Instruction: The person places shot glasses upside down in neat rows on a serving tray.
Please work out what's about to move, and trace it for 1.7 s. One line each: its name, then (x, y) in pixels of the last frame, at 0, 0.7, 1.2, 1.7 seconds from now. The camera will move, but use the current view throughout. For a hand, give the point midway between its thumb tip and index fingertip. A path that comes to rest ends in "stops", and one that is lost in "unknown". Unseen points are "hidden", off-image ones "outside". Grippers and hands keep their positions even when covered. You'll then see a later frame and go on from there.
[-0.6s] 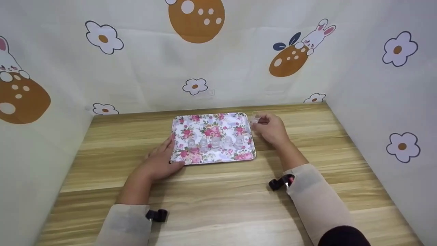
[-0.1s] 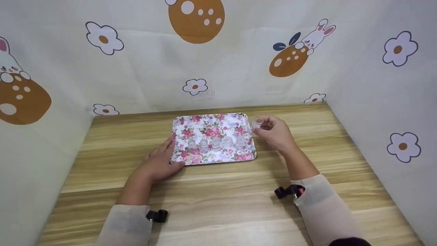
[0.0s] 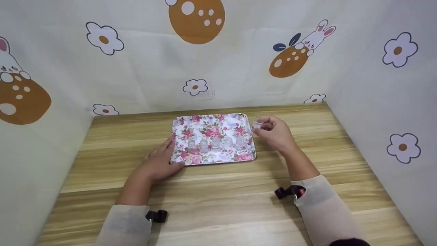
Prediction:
clear shot glass: (257, 125) (256, 124) (257, 127) (251, 134)

